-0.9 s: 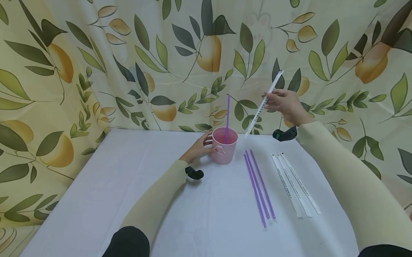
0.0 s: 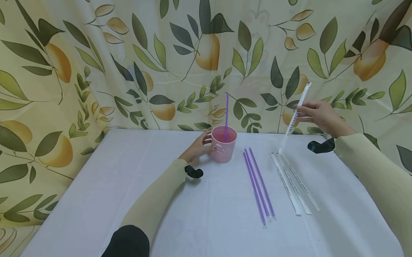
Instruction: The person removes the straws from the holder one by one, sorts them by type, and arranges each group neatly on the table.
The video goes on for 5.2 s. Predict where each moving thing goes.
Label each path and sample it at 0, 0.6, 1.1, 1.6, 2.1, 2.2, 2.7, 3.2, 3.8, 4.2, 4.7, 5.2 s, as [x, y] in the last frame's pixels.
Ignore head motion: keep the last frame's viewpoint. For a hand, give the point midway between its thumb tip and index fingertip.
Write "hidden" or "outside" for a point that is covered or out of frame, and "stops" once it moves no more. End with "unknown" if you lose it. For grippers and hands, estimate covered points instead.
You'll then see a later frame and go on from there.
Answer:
white paper-wrapped straw: [295, 117] [312, 140] [318, 160] [318, 166] [316, 166] [315, 166] [311, 170] [305, 172] [306, 176] stops
right hand: [302, 109] [314, 128] [317, 148] [319, 152] [317, 151] [317, 152] [311, 155] [305, 158] [304, 163] [304, 164] [305, 163] [303, 154]

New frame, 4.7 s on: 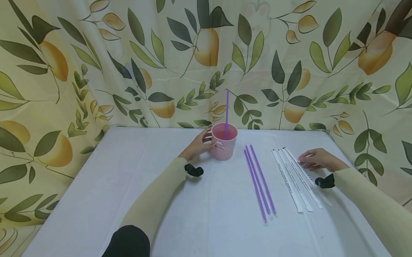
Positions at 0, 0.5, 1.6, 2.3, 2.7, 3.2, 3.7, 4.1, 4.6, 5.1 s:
purple plastic straw: [227, 115] [227, 115] [227, 115] [227, 115] [227, 115] [227, 115] [227, 116] [229, 114] [233, 110] [240, 104]
right hand: [307, 160] [305, 151] [277, 123] [250, 114] [242, 110] [234, 113] [232, 114] [234, 111] [238, 106] [245, 96]

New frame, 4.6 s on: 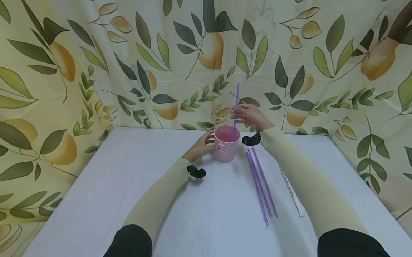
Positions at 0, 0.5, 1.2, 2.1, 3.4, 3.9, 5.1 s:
purple plastic straw: [236, 113] [243, 106] [262, 101] [277, 129] [276, 175] [274, 178] [272, 180]
right hand: [241, 109] [249, 99] [269, 92] [281, 118] [275, 161] [272, 166] [274, 166]

